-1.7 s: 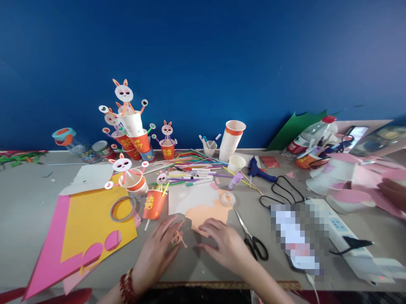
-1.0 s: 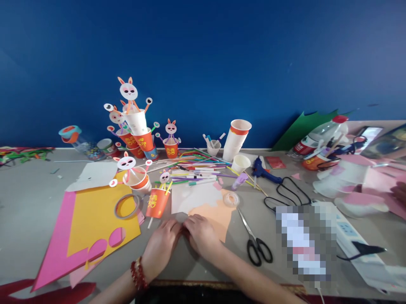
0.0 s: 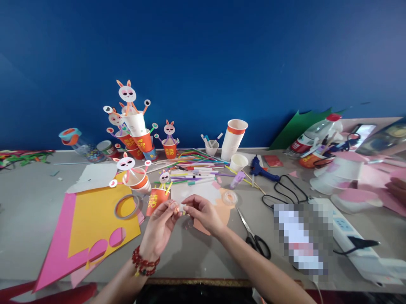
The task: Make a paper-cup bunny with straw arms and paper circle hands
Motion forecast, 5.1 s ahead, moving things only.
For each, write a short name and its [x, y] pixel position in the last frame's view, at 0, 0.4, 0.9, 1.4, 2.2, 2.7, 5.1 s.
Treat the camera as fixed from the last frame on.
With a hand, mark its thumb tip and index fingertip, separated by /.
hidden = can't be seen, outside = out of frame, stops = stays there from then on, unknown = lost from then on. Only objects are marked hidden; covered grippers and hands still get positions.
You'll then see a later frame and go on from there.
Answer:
red cup bunny with pink straw arms and heart hands: [137, 180] [137, 180] [137, 180] [137, 180] [131, 179] [136, 169] hidden
bunch of peach paper scraps: [178, 209] [170, 219] [174, 223] [172, 223] [126, 201] [136, 192] hidden
left hand: [176, 205]/[174, 206] [169, 214]/[168, 215] [174, 218]/[174, 218] [171, 216]/[170, 215] [122, 198]/[122, 196] [134, 192]/[136, 189] unknown
right hand: [183, 208]/[182, 206] [186, 222]/[184, 219] [187, 213]/[186, 215] [172, 209]/[171, 214] [133, 175]/[133, 178] [143, 169]/[143, 173] [217, 209]/[210, 210]

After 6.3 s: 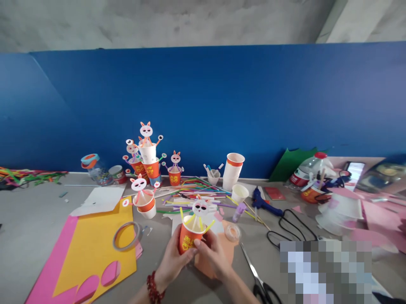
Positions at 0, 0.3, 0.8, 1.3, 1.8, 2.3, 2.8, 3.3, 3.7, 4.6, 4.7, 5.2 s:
red cup bunny with yellow straw arms: [190, 237] [192, 240] [192, 240] [157, 252] [152, 251] [148, 248] [150, 246] [146, 243] [148, 239] [143, 242] stops
left hand: [195, 245]/[192, 226] [195, 249]/[192, 227] [193, 243]/[192, 228] [157, 251]/[153, 240] [152, 248]/[148, 239] [149, 251]/[142, 234] [150, 249]/[144, 232] [147, 246]/[138, 232] [172, 256]/[172, 239] [180, 253]/[182, 237] stops
right hand: [197, 241]/[193, 229] [196, 239]/[193, 227] [198, 238]/[193, 232] [196, 236]/[194, 237] [197, 237]/[195, 240] [197, 239]/[194, 244] [195, 256]/[190, 259] [204, 262]/[196, 254] [220, 255]/[213, 249] [184, 232]/[182, 231] [181, 225]/[179, 223] [169, 216]/[171, 209]

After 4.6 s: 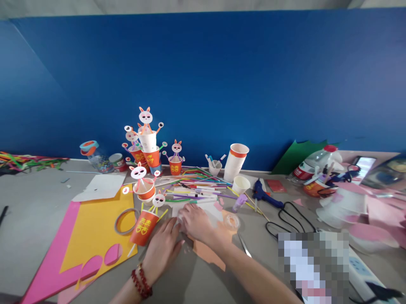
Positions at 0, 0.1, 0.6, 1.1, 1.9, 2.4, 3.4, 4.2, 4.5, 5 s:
small clear tape roll: [231, 221] [231, 221] [231, 221] [231, 221] [231, 221] [232, 221] [212, 248] [211, 242] [211, 240] [212, 239]
small white paper circle: hidden [177, 214] [182, 217] [188, 220] [212, 250] [212, 248] hidden hidden hidden hidden
left hand: [180, 239]/[182, 225] [179, 240]/[182, 225] [181, 240]/[181, 226] [181, 238]/[183, 228] [208, 275]/[214, 254] [207, 277]/[215, 256] [210, 258]/[213, 236] [211, 254]/[212, 233] stops
right hand: [184, 220]/[182, 219] [182, 213]/[180, 211] [169, 204]/[172, 197] [195, 215]/[191, 216] [227, 247]/[223, 247] [234, 228]/[234, 220] [216, 260]/[212, 235] [225, 261]/[216, 257] [226, 259]/[215, 251] [224, 258]/[215, 252]

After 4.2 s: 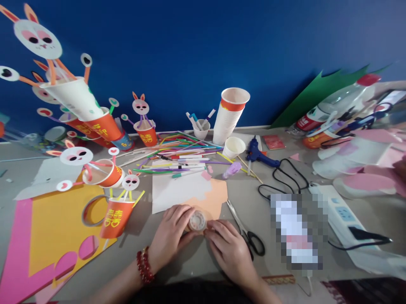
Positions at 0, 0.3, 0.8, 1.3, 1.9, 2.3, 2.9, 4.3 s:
small clear tape roll: [197, 221] [197, 219] [197, 219] [197, 218] [197, 219] [194, 221] [207, 232] [244, 191]
left hand: [198, 231]/[198, 210] [196, 230]/[197, 209] [196, 229]/[197, 208] [196, 228]/[197, 207] [197, 228]/[197, 207] [195, 233]/[192, 210] [199, 256]/[197, 221] [190, 223]/[193, 225]
right hand: [213, 236]/[203, 233] [214, 235]/[202, 227] [212, 234]/[202, 228] [213, 234]/[202, 228] [212, 234]/[202, 229] [213, 238]/[206, 224] [217, 237]/[213, 217] [215, 230]/[208, 222]

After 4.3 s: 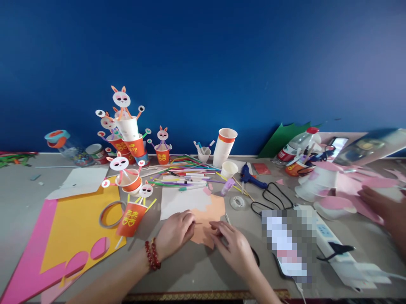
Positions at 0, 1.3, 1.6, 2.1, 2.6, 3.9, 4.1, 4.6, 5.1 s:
small clear tape roll: [238, 203] [238, 203] [238, 203] [238, 203] [212, 210] [203, 207] stops
left hand: [194, 225]/[196, 228] [163, 189]/[172, 185] [183, 207]/[189, 203] [199, 234]/[204, 215] [193, 219]/[199, 212] [202, 212]/[203, 200] stops
right hand: [215, 233]/[209, 226] [246, 224]/[242, 223] [242, 231]/[240, 231] [241, 211]/[243, 201] [215, 216]/[212, 203] [209, 215]/[206, 200] stops

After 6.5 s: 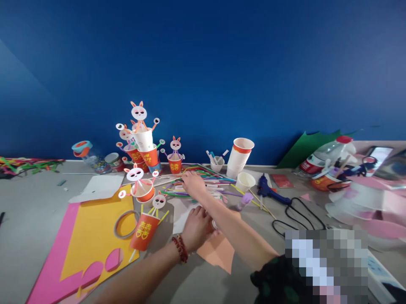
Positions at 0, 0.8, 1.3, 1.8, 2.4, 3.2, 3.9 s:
thin black pen: hidden [197, 185] [188, 190] [200, 188] [237, 218] [243, 222] [246, 224]
right hand: [180, 181]/[181, 177] [195, 186]/[194, 188] [189, 191]/[187, 191] [204, 196]/[198, 189] [228, 220]/[225, 221] [233, 219]/[231, 221] [235, 220]/[234, 220]

